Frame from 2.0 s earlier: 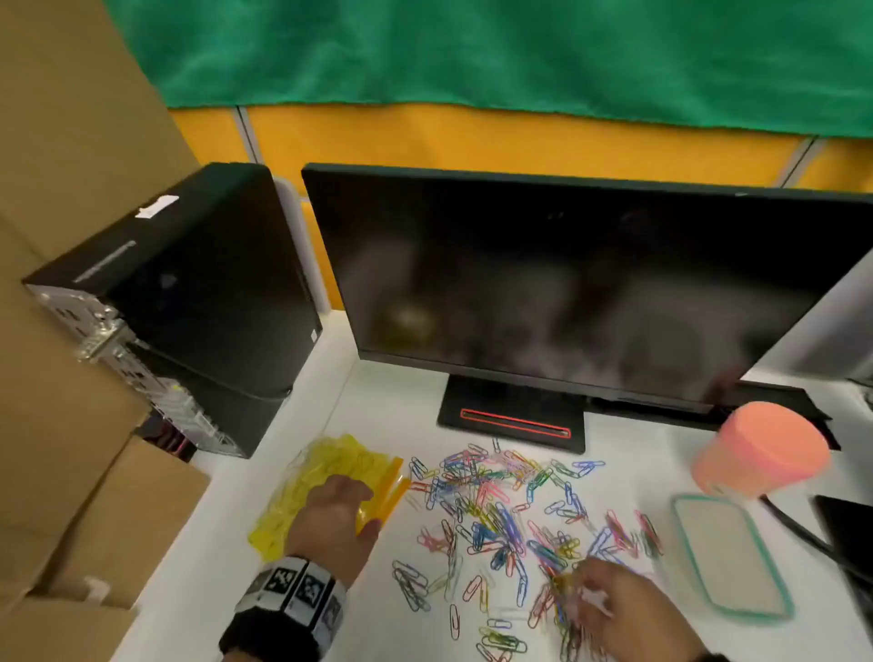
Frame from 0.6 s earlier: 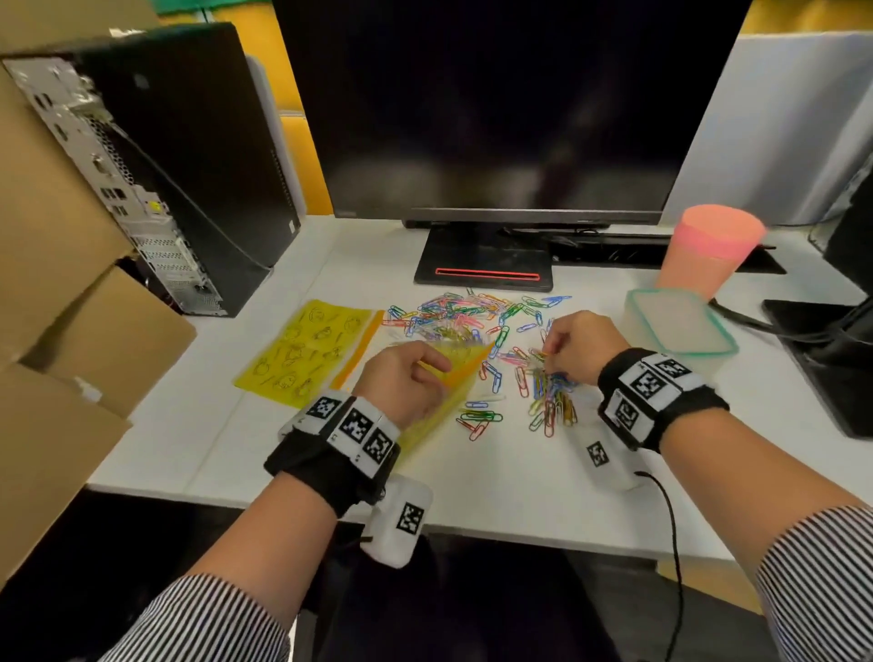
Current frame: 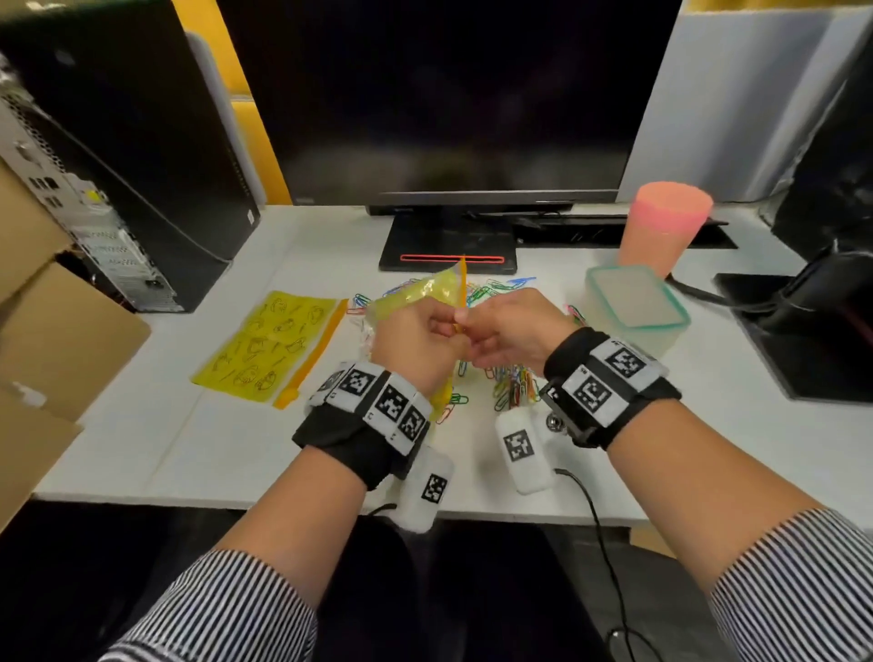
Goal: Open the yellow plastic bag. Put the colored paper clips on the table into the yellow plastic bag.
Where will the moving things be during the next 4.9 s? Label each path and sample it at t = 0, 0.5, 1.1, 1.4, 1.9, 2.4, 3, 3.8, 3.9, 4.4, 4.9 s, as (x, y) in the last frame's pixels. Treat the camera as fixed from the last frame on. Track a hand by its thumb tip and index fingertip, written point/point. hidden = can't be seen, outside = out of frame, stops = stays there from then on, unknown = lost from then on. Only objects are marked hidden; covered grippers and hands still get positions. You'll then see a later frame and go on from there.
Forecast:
yellow plastic zip bag: (426, 321) (443, 335) (436, 274) (405, 282) (402, 273) (484, 328) (456, 306) (401, 306) (432, 304) (466, 314) (462, 307)
colored paper clips: (507, 382) (507, 382) (507, 382) (480, 344) (479, 337) (489, 285) (500, 354) (480, 345) (491, 340) (505, 363) (510, 353)
left hand: (465, 334)/(465, 320) (473, 331)/(462, 311) (400, 276)/(419, 284) (389, 299)/(408, 301) (384, 309)/(419, 292) (497, 333)/(474, 319) (448, 324)/(452, 289) (388, 315)/(406, 291) (412, 324)/(427, 300) (470, 331)/(454, 301) (463, 326)/(454, 293)
right hand: (455, 315)/(459, 328) (466, 317)/(464, 315) (472, 309)/(477, 315) (499, 384)/(490, 329) (528, 307)/(517, 305) (486, 270)/(489, 257) (496, 325)/(502, 306) (532, 342)/(523, 345) (529, 326)/(525, 319) (489, 288)/(481, 280) (521, 379)/(496, 346)

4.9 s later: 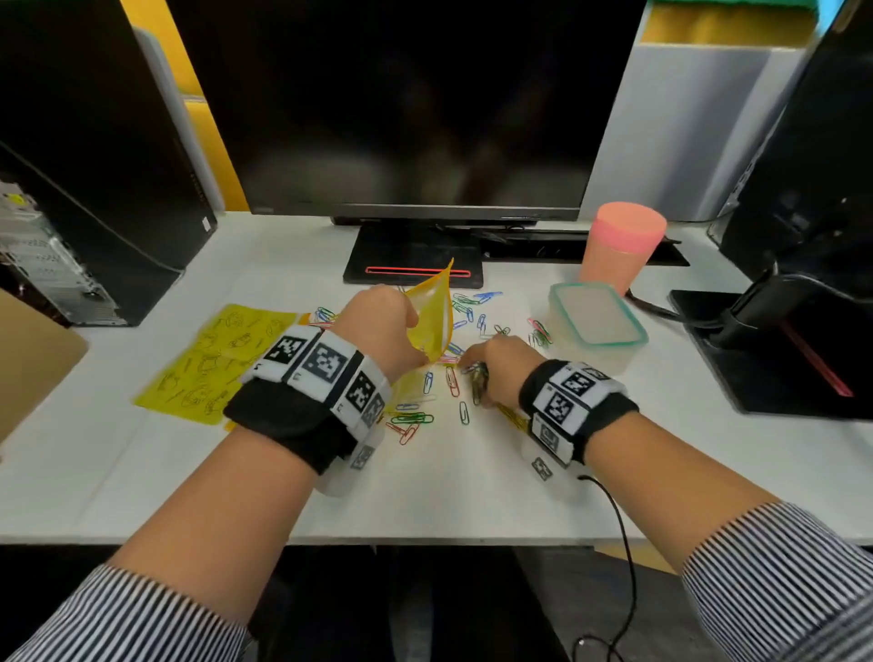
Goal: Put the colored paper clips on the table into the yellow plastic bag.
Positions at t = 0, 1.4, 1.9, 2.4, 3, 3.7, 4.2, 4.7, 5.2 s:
yellow plastic zip bag: (426, 325) (420, 314) (394, 318) (402, 316) (420, 326) (440, 338) (382, 312) (363, 301) (361, 307)
colored paper clips: (475, 371) (506, 399) (453, 357) (457, 362) (466, 359) (442, 357) stops
left hand: (426, 346)/(418, 310) (431, 334)/(410, 294) (399, 336)/(382, 297) (408, 335)/(392, 297) (429, 342)/(410, 301) (449, 357)/(418, 336) (392, 320)/(378, 288) (364, 304)/(362, 271) (361, 306)/(359, 282)
right hand: (486, 396)/(462, 362) (529, 427)/(529, 395) (526, 344)/(529, 333) (467, 394)/(476, 377) (492, 357)/(484, 354) (479, 301)/(474, 294) (494, 326)/(487, 297) (493, 282)/(497, 266) (482, 314)/(471, 311)

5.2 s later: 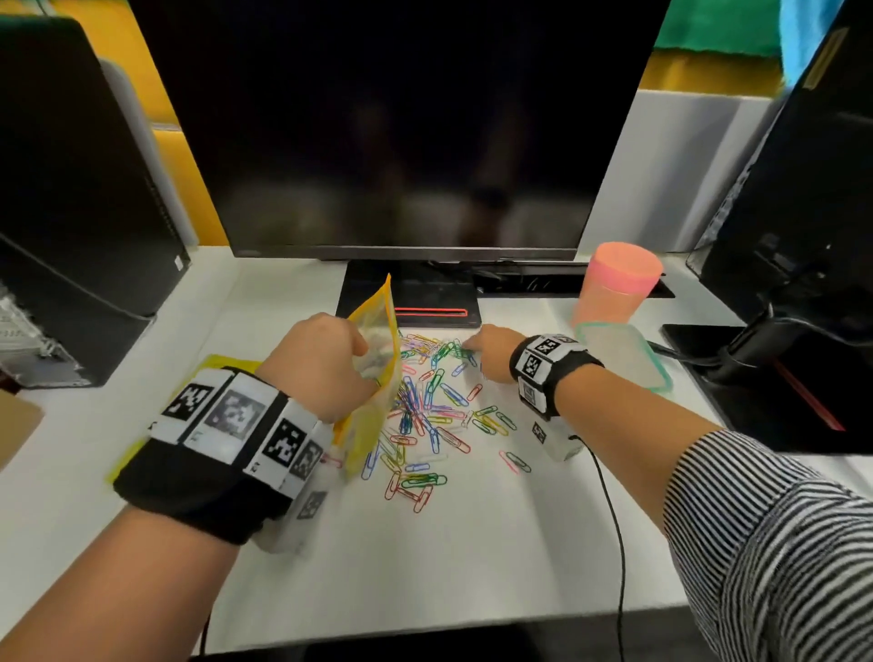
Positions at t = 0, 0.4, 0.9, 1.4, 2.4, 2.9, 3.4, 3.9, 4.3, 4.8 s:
yellow plastic zip bag: (371, 371) (382, 382) (392, 386) (425, 396) (255, 375) (257, 396) (349, 423) (362, 430) (384, 428) (366, 418)
colored paper clips: (439, 403) (451, 417) (447, 413) (469, 344) (385, 406) (390, 385) (427, 406) (427, 414) (430, 388) (433, 406)
left hand: (372, 373)/(366, 342) (391, 377)/(375, 352) (397, 379)/(386, 356) (441, 400)/(411, 365) (275, 361)/(258, 329) (272, 395)/(255, 358) (355, 421)/(345, 402) (365, 434)/(370, 409) (399, 448)/(389, 389) (382, 439)/(359, 371)
right hand: (486, 361)/(473, 356) (489, 440)/(481, 413) (477, 421)/(481, 418) (469, 357)/(476, 357) (348, 533)/(324, 491) (340, 498)/(338, 432) (419, 511)/(380, 475) (440, 447)/(417, 451) (420, 380)/(420, 363) (445, 419)/(465, 393)

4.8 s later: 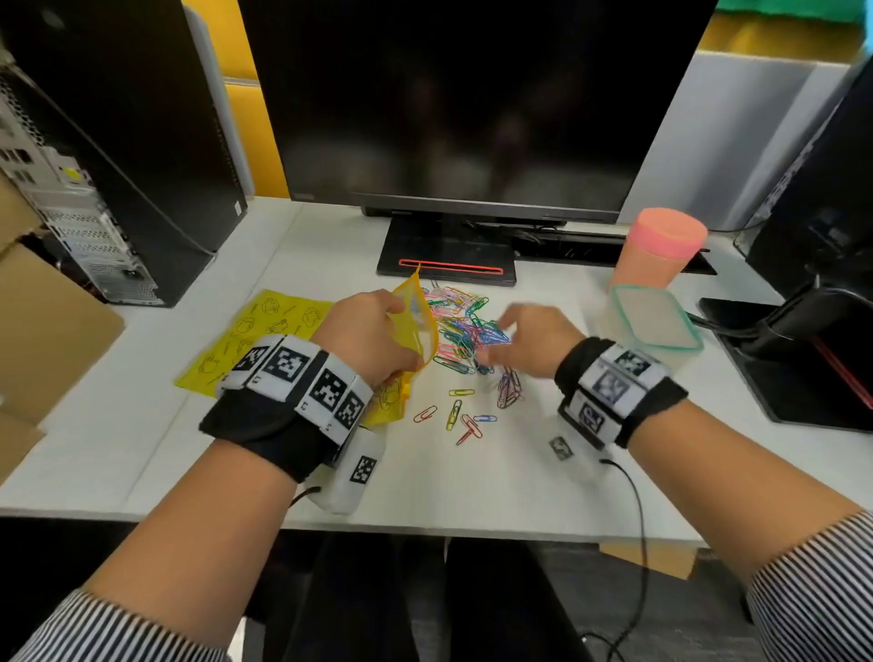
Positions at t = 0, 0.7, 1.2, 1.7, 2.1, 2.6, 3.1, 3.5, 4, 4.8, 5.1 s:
yellow plastic zip bag: (406, 341) (413, 344) (428, 351) (426, 355) (423, 354) (433, 356) (422, 347) (420, 347) (435, 354) (426, 360) (426, 350)
colored paper clips: (467, 341) (463, 346) (466, 335) (472, 347) (461, 347) (471, 328) (462, 336) (461, 337) (489, 343) (526, 348) (526, 348)
left hand: (420, 359)/(403, 300) (426, 362)/(406, 305) (442, 378)/(425, 317) (437, 377)/(419, 316) (438, 384)/(420, 318) (446, 387)/(429, 319) (440, 372)/(418, 307) (438, 373)/(414, 308) (456, 380)/(432, 313) (449, 376)/(432, 307) (444, 369)/(422, 304)
right hand: (477, 352)/(498, 334) (484, 378)/(469, 375) (446, 313)/(451, 304) (479, 446)/(493, 386) (478, 380)/(464, 380) (479, 326)/(478, 318) (466, 402)/(470, 324) (461, 381)/(440, 364) (491, 334)/(480, 329) (448, 342)/(433, 322) (492, 416)/(478, 341)

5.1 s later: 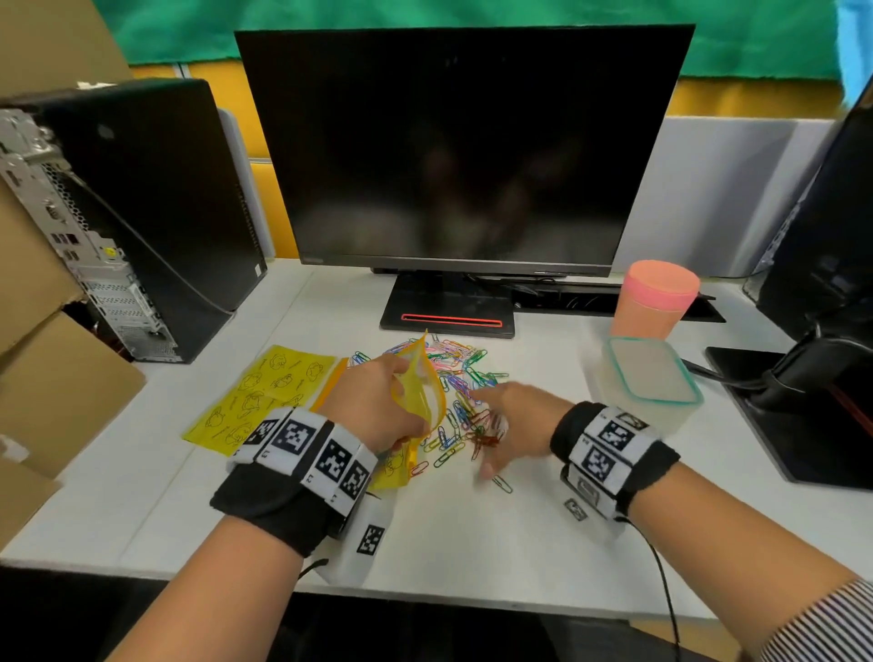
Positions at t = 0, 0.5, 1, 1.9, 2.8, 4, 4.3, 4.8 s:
yellow plastic zip bag: (412, 407) (424, 411) (439, 423) (442, 412) (441, 409) (434, 408) (441, 420) (450, 425)
colored paper clips: (461, 399) (472, 392) (474, 376) (477, 386) (470, 377) (464, 376) (483, 419) (492, 394)
left hand: (427, 426)/(410, 361) (436, 429)/(418, 363) (456, 439)/(445, 371) (443, 417)/(438, 364) (452, 426)/(434, 368) (452, 429)/(429, 365) (459, 434)/(435, 370) (470, 441)/(447, 373)
right hand: (481, 473)/(471, 394) (487, 423)/(472, 419) (459, 393)/(461, 378) (514, 471)/(500, 420) (486, 424)/(479, 435) (475, 439)/(474, 389) (501, 434)/(480, 415) (501, 401)/(500, 392)

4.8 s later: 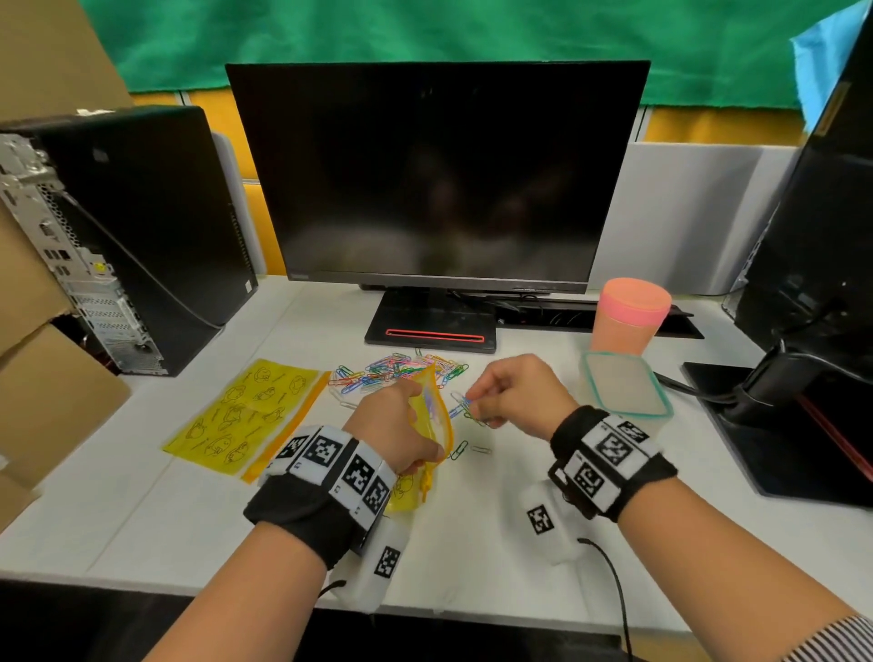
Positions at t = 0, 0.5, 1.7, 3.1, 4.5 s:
yellow plastic zip bag: (423, 437) (425, 434) (408, 430) (389, 420) (396, 423)
colored paper clips: (464, 405) (383, 374) (439, 433) (432, 400) (433, 408)
left hand: (441, 452)/(423, 386) (443, 449)/(422, 380) (429, 450)/(404, 382) (405, 436)/(386, 373) (409, 442)/(391, 376)
right hand: (474, 413)/(472, 404) (448, 379)/(441, 384) (459, 442)/(453, 434) (457, 450)/(427, 411) (453, 428)/(444, 434)

